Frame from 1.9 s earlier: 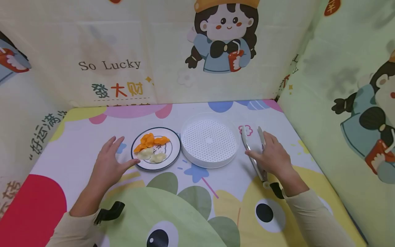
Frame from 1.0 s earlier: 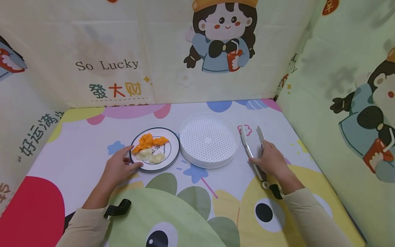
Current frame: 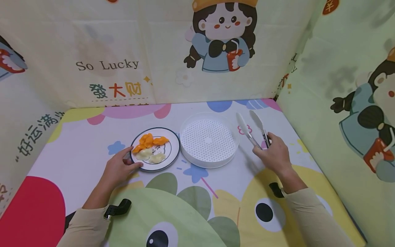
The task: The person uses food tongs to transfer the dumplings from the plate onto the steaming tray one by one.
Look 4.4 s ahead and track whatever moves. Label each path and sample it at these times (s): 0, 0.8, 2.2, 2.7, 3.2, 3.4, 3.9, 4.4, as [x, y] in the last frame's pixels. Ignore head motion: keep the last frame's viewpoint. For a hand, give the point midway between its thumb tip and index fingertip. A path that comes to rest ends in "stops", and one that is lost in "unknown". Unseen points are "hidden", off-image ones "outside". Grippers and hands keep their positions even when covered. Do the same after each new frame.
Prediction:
metal food tongs with white tips: [256, 134] [203, 146] [185, 150] [202, 137] [218, 131] [223, 130] [227, 129] [228, 129]
pale white dumpling: [157, 158] [157, 158] [158, 148] [177, 130] [195, 123] [200, 121] [207, 120] [209, 120]
right hand: [262, 143] [216, 151] [196, 155] [213, 142] [227, 137] [232, 136] [236, 134] [237, 135]

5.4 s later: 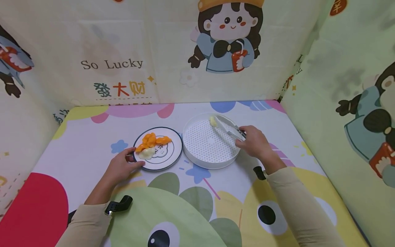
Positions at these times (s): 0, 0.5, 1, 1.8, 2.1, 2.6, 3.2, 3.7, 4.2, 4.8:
metal food tongs with white tips: [230, 129] [210, 135] [192, 143] [177, 145] [175, 145] [176, 145] [184, 139] [202, 133] [214, 131] [217, 132]
orange dumpling: [164, 140] [164, 140] [164, 140] [164, 140] [163, 141] [163, 139] [167, 131] [183, 123] [199, 120] [204, 123]
right hand: [239, 135] [221, 142] [204, 148] [188, 150] [186, 150] [186, 150] [193, 146] [210, 139] [223, 137] [226, 137]

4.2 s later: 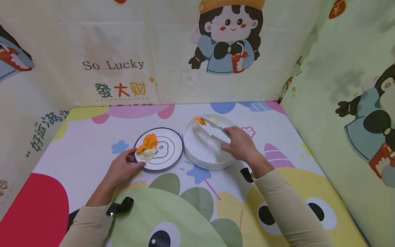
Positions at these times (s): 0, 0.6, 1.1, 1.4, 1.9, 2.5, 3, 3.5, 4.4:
metal food tongs with white tips: [215, 132] [217, 133] [217, 133] [217, 132] [216, 132] [204, 134] [189, 139] [171, 146] [168, 149]
right hand: [223, 137] [226, 138] [226, 138] [226, 138] [226, 138] [213, 140] [198, 146] [183, 152] [179, 153]

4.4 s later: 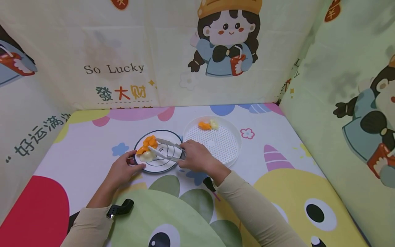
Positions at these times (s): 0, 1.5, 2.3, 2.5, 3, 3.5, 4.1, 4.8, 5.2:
metal food tongs with white tips: [168, 150] [211, 134] [218, 138] [218, 139] [219, 137] [206, 140] [179, 153] [167, 157] [164, 159]
orange dumpling: [152, 143] [190, 121] [198, 128] [198, 128] [199, 130] [201, 135] stops
right hand: [178, 155] [220, 142] [226, 146] [226, 146] [228, 144] [216, 147] [191, 158] [180, 162] [177, 163]

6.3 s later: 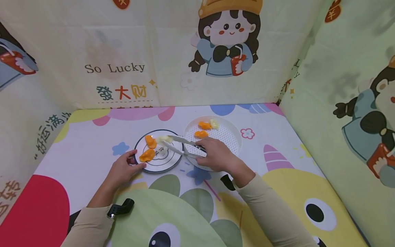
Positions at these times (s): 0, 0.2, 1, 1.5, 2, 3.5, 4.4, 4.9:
metal food tongs with white tips: [183, 147] [197, 141] [226, 137] [230, 139] [229, 139] [187, 149] [165, 156] [161, 156]
pale white dumpling: [164, 140] [177, 133] [209, 128] [213, 130] stops
right hand: [195, 153] [207, 148] [236, 145] [240, 146] [240, 146] [198, 154] [177, 160] [173, 161]

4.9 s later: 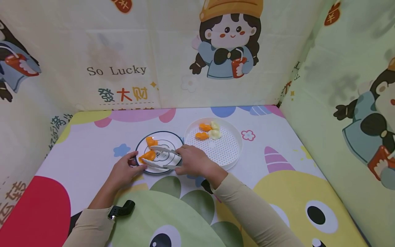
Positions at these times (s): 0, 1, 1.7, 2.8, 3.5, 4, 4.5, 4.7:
metal food tongs with white tips: [162, 158] [174, 152] [191, 144] [209, 143] [211, 146] [209, 144] [193, 146] [183, 148]
orange dumpling: [147, 157] [158, 147] [172, 137] [192, 136] [195, 141] stops
right hand: [174, 163] [186, 157] [201, 151] [220, 151] [221, 154] [219, 151] [203, 152] [195, 154]

